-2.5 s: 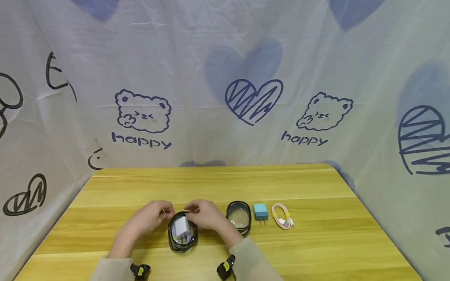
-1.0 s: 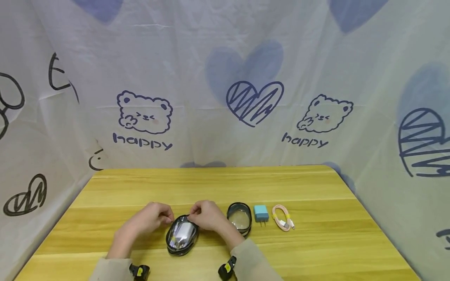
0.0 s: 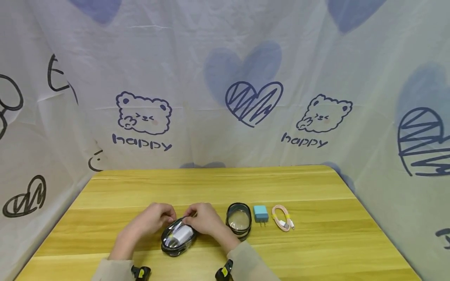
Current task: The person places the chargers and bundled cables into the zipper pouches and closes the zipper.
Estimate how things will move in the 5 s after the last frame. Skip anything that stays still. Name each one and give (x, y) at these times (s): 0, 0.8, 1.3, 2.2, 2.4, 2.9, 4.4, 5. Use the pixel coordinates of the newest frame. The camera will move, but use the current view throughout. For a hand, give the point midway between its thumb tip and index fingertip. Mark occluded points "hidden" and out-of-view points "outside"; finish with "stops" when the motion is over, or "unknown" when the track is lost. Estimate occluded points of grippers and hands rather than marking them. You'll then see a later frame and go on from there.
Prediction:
black clear-top zipper pouch with white charger: (178, 237) (180, 233) (181, 232) (186, 227) (186, 227) (187, 233) stops

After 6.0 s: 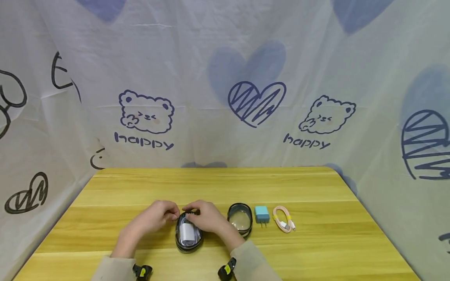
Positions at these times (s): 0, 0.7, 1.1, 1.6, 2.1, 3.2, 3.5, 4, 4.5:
black clear-top zipper pouch with white charger: (188, 232) (184, 233) (182, 233) (184, 232) (182, 231) (182, 221) (181, 211) (181, 198) (180, 198)
left hand: (179, 213) (180, 213) (176, 214) (177, 214) (175, 216) (177, 213) (175, 202) (174, 191) (175, 184)
right hand: (185, 209) (189, 212) (189, 211) (190, 209) (187, 210) (191, 212) (190, 202) (190, 191) (193, 186)

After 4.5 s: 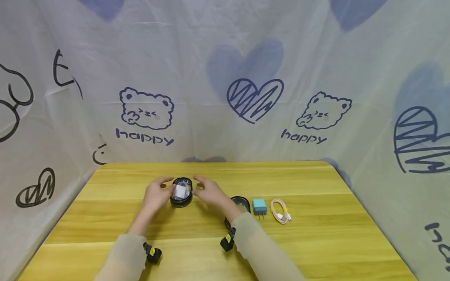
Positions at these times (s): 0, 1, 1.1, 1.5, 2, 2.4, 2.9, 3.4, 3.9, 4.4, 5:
coiled pink cable: (280, 211) (280, 211) (280, 211) (280, 211) (279, 210) (278, 212) (277, 206) (264, 201) (250, 209) (246, 211) (245, 213)
left hand: (176, 179) (229, 193) (235, 197) (244, 205) (242, 203) (237, 198) stops
right hand: (194, 180) (254, 195) (257, 199) (266, 206) (270, 207) (269, 209) (271, 202) (258, 198) (243, 203) (238, 207) (236, 206)

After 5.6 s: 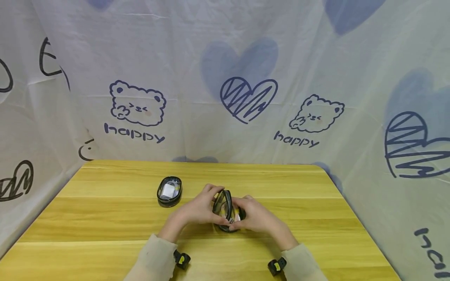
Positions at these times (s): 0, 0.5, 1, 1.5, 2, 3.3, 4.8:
right hand: (225, 210) (228, 207) (228, 210) (232, 207) (230, 212) (247, 195) (244, 199)

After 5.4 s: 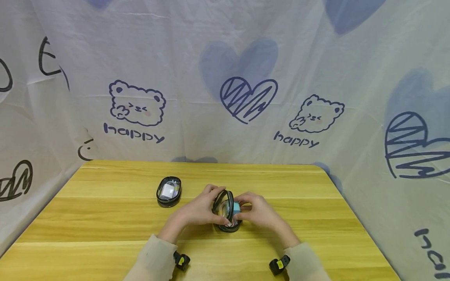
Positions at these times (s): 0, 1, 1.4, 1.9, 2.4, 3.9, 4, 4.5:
left hand: (226, 199) (229, 201) (234, 207) (235, 211) (235, 211) (224, 205) (227, 207) (226, 210)
right hand: (231, 205) (238, 195) (239, 193) (236, 201) (236, 200) (237, 205) (237, 205) (239, 214)

